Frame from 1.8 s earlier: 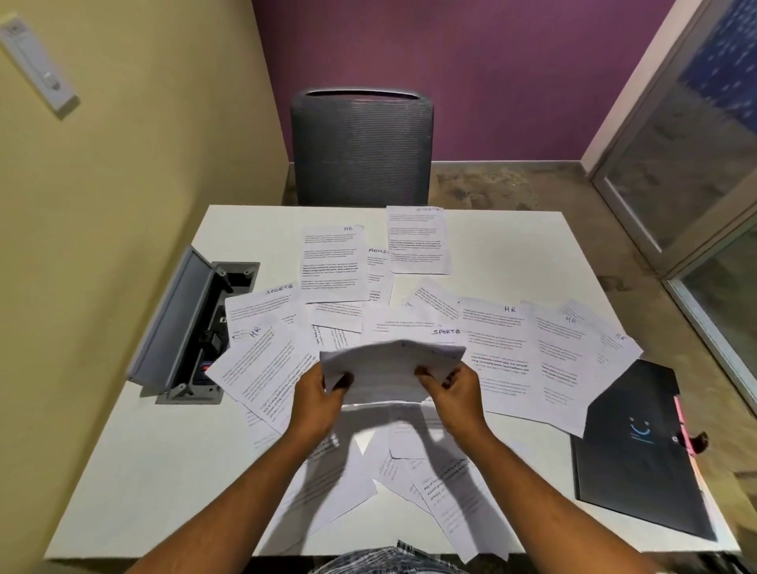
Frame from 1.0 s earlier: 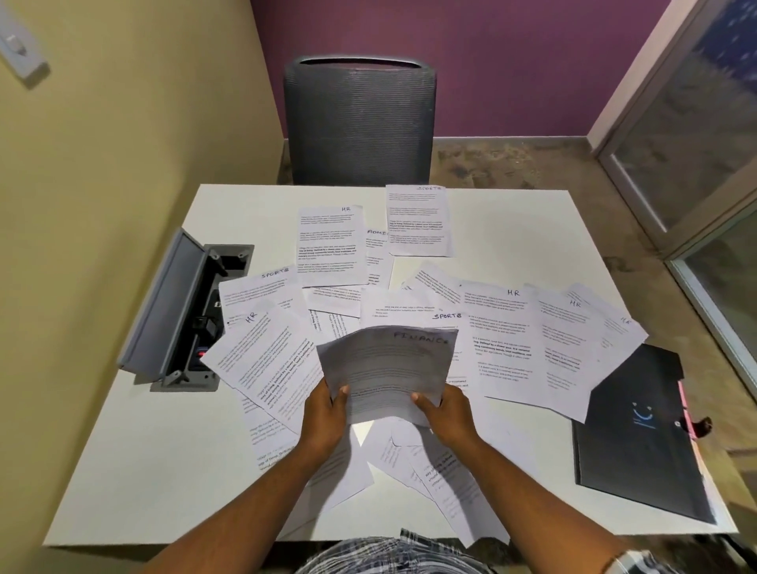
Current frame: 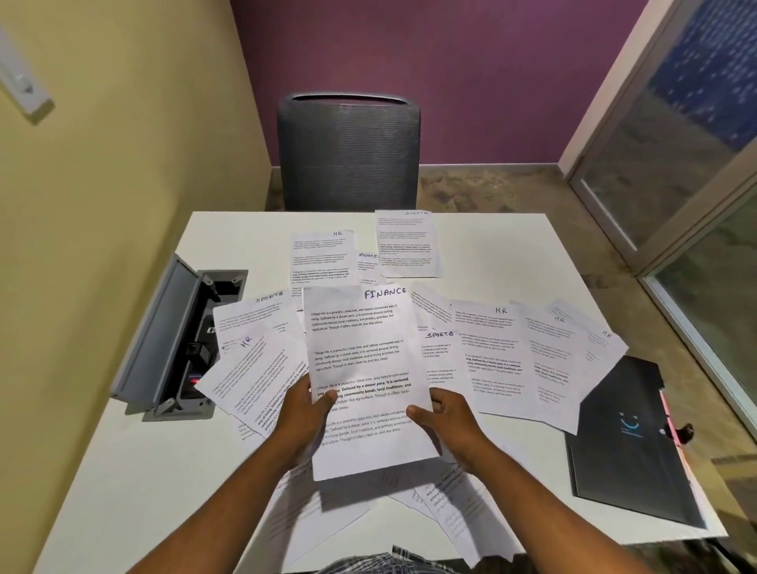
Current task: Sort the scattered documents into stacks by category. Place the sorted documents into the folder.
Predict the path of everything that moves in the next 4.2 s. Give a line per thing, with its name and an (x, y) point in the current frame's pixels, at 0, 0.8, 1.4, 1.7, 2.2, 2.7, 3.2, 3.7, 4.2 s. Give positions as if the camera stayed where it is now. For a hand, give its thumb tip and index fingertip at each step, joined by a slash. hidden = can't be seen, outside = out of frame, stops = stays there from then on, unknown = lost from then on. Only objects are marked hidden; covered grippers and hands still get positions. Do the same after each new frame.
stack of FINANCE papers: (368, 379) (321, 453) (306, 449) (305, 430) stops
black expanding folder: (629, 437) (629, 437) (629, 437) (629, 437) (636, 428) (652, 448) (731, 452) (585, 393) (470, 396)
left hand: (334, 396)/(337, 378) (263, 472)/(264, 473) (288, 446)/(285, 438) (426, 422)/(430, 419) (603, 441)/(588, 450) (611, 447)/(596, 458) (648, 449)/(644, 439) (515, 367)/(514, 356) (372, 423)/(348, 404)
right hand: (409, 412)/(408, 402) (356, 475)/(363, 478) (416, 458)/(413, 463) (521, 427)/(516, 424) (672, 451)/(692, 445) (690, 469)/(702, 485) outside (631, 426)/(642, 423) (492, 430)/(491, 425)

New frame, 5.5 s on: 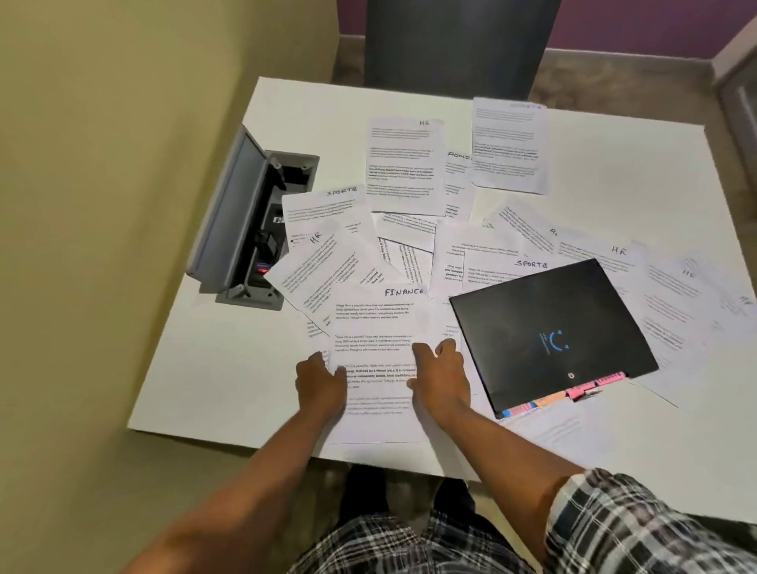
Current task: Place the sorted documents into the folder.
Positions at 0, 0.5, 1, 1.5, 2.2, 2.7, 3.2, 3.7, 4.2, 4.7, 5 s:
stack of FINANCE papers: (378, 362) (379, 360) (388, 295) (392, 303) (364, 282) (383, 287) (385, 261) (390, 299) (376, 288) (387, 281) (395, 274)
left hand: (343, 367)/(325, 359) (344, 355)/(347, 341) (323, 311)/(319, 297) (327, 307)/(321, 280) (316, 288)/(311, 269) (303, 276)/(261, 255) (325, 297)/(323, 284) (328, 328)/(326, 313) (303, 262)/(311, 251) (327, 235)/(311, 198) (343, 261)/(344, 248)
right hand: (413, 380)/(417, 351) (405, 376)/(412, 347) (410, 312)/(413, 309) (412, 316)/(417, 318) (431, 306)/(453, 294) (433, 307)/(443, 304) (422, 308)/(425, 297) (421, 334)/(434, 334) (445, 288)/(484, 240) (417, 265)/(428, 275) (441, 270)/(444, 260)

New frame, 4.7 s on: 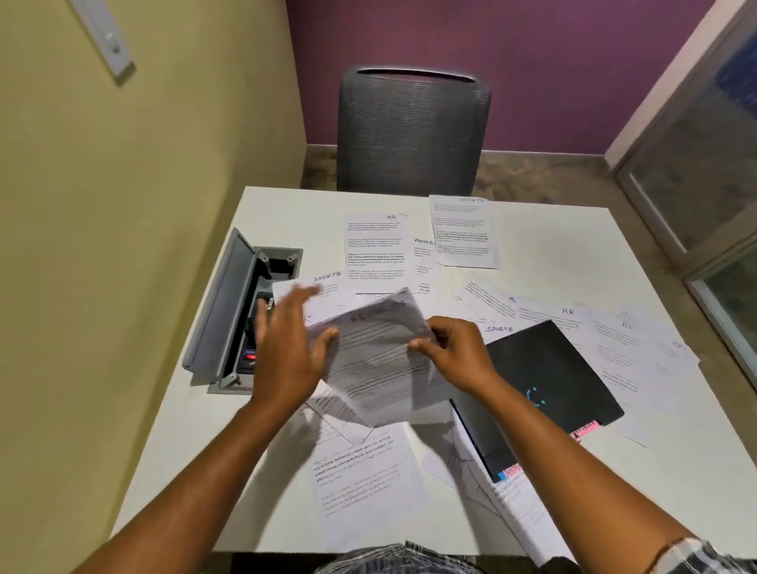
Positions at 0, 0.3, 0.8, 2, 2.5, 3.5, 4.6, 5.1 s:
stack of FINANCE papers: (381, 357) (386, 349) (385, 366) (386, 354) (474, 386) (611, 476) (637, 488) (621, 450)
black expanding folder: (536, 395) (536, 395) (536, 395) (536, 395) (536, 395) (506, 391) (524, 388) (519, 378)
left hand: (333, 324)/(318, 294) (346, 344)/(345, 333) (339, 383)/(328, 361) (333, 366)/(337, 369) (424, 366)/(432, 360) (517, 451)/(513, 414) (519, 421)/(558, 401) (532, 408)/(558, 391)
right hand: (408, 342)/(420, 350) (429, 344)/(431, 335) (408, 374)/(425, 351) (414, 366)/(419, 358) (503, 392)/(504, 385) (637, 502)/(646, 510) (651, 517)/(656, 514) (641, 476)/(653, 471)

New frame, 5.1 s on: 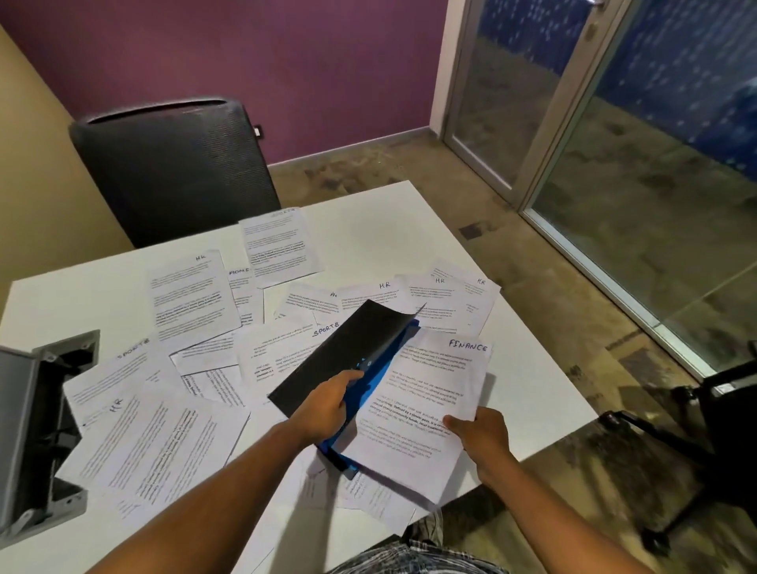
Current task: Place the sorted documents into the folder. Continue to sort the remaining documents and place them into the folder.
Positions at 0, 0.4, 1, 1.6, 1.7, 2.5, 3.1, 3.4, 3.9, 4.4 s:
stack of FINANCE papers: (416, 408) (402, 385) (389, 374) (390, 358) (390, 359) (378, 386) (407, 392) hidden hidden hidden
black expanding folder: (345, 373) (347, 369) (359, 370) (360, 371) (362, 372) (372, 377) (370, 391) (370, 388) (373, 394) (372, 415)
left hand: (337, 404)/(360, 377) (341, 395)/(362, 369) (345, 386)/(366, 359) (358, 404)/(369, 365) (351, 396)/(369, 363) (352, 391)/(369, 365) (381, 425)/(396, 392) (389, 451)/(410, 423) (393, 455)/(406, 433) (287, 474)/(284, 456)
right hand: (443, 421)/(451, 412) (425, 395)/(434, 388) (397, 374)/(414, 369) (389, 374)/(407, 367) (388, 376)/(407, 368) (380, 367)/(395, 365) (429, 403)/(437, 393) (435, 417)/(434, 406) (432, 416)/(433, 408) (372, 389)/(370, 387)

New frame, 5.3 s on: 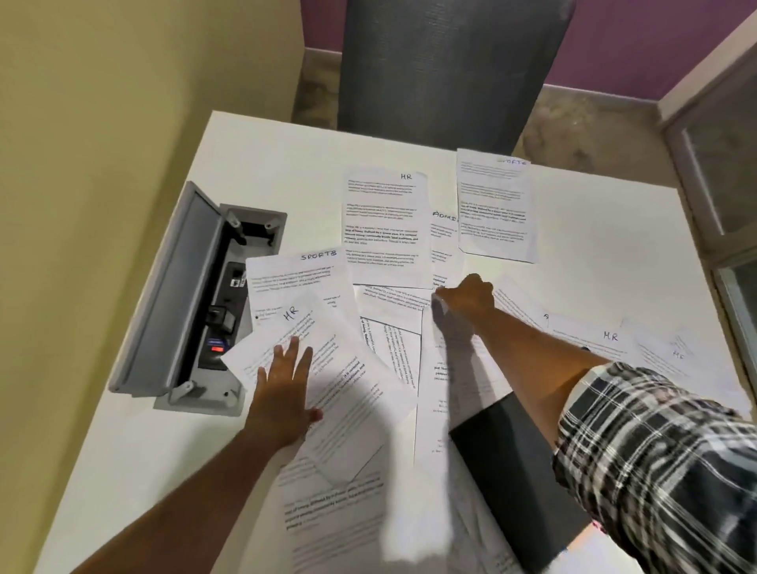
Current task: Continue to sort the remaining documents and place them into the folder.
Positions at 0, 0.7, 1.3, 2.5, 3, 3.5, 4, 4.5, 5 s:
ADMIN paper sheet: (435, 272) (417, 272) (509, 286) (328, 411) (327, 413) (341, 414) (355, 412) (345, 400) (386, 365)
ADMIN paper sheet: (392, 350) (392, 350) (392, 350) (401, 336) (388, 337) (407, 296) (519, 231) (492, 346) (451, 402)
left hand: (324, 420)/(305, 351) (325, 411)/(302, 344) (357, 401)/(339, 356) (284, 410)/(288, 400) (283, 414)/(282, 405) (288, 411)/(290, 403) (310, 410)/(306, 393) (300, 398)/(297, 378) (362, 362)/(367, 371)
right hand: (436, 294)/(461, 292) (430, 289)/(436, 286) (557, 304)/(559, 302) (444, 323)/(448, 308) (409, 329)/(419, 301) (451, 269)/(457, 254) (563, 265)/(566, 261) (561, 338)/(554, 329) (479, 351)/(466, 296)

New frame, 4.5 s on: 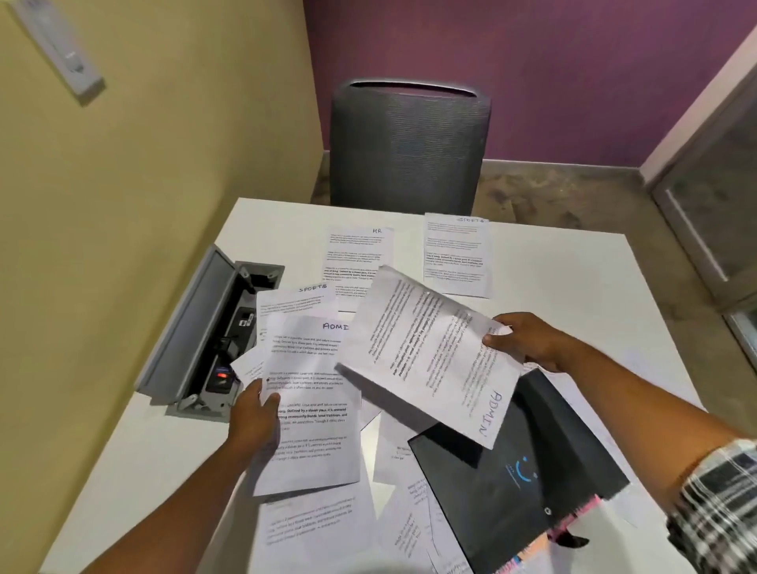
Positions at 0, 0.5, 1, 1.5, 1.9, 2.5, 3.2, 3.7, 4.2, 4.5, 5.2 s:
black expanding folder: (516, 473) (516, 473) (516, 473) (516, 473) (516, 473) (516, 473) (516, 473) (510, 469) (506, 463) (514, 460) (511, 458)
ADMIN paper sheet: (310, 400) (336, 363) (348, 376) (332, 350) (349, 364) (336, 328) (326, 357) (375, 449) (373, 473) (359, 472) (346, 461)
ADMIN paper sheet: (432, 355) (393, 399) (382, 404) (375, 392) (373, 390) (340, 345) (331, 353) (367, 436) (364, 458) (351, 458) (340, 448)
left hand: (273, 396)/(274, 383) (318, 362)/(322, 369) (357, 381)/(347, 374) (326, 376)/(325, 368) (326, 388)/(323, 354) (294, 345)/(288, 330) (285, 351)/(277, 345) (322, 416)/(314, 413) (320, 451)/(317, 446) (306, 450)/(303, 448) (295, 438)/(294, 438)
right hand: (484, 344)/(483, 339) (409, 352)/(399, 310) (381, 340)/(397, 315) (441, 325)/(477, 303) (419, 354)/(415, 364) (371, 327)/(387, 321) (444, 388)/(458, 382) (557, 487)/(593, 508) (556, 505)/(554, 511) (577, 477)/(573, 490) (580, 477)/(576, 487)

